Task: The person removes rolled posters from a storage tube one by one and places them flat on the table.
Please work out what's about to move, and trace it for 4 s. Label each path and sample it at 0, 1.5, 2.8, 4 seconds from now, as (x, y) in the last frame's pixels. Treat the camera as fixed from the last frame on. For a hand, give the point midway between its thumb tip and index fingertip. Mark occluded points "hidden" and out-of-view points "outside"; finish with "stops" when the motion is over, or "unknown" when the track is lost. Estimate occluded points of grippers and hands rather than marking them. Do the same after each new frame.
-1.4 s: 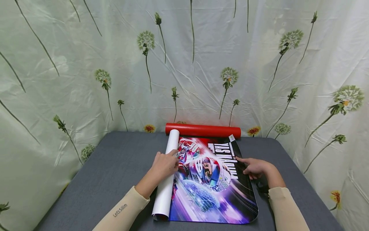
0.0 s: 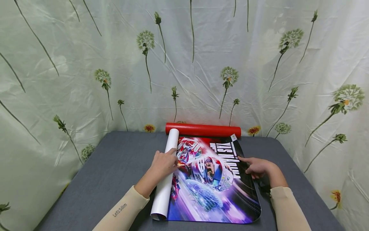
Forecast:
right hand: (242, 167) (247, 166) (249, 166) (253, 166)

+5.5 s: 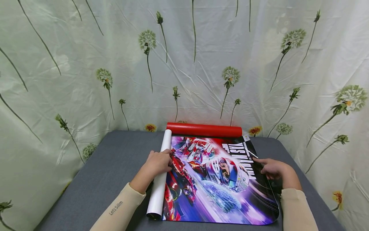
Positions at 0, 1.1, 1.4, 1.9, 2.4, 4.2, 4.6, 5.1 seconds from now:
colorful racing poster: (209, 177) (209, 177) (210, 178) (211, 178) (211, 178) (208, 176) (210, 165) (208, 153)
left hand: (168, 171) (168, 170) (168, 171) (167, 171) (166, 168) (146, 158) (141, 148) (132, 135)
right hand: (258, 167) (260, 166) (261, 166) (263, 166) (265, 166) (264, 163) (270, 157) (276, 147)

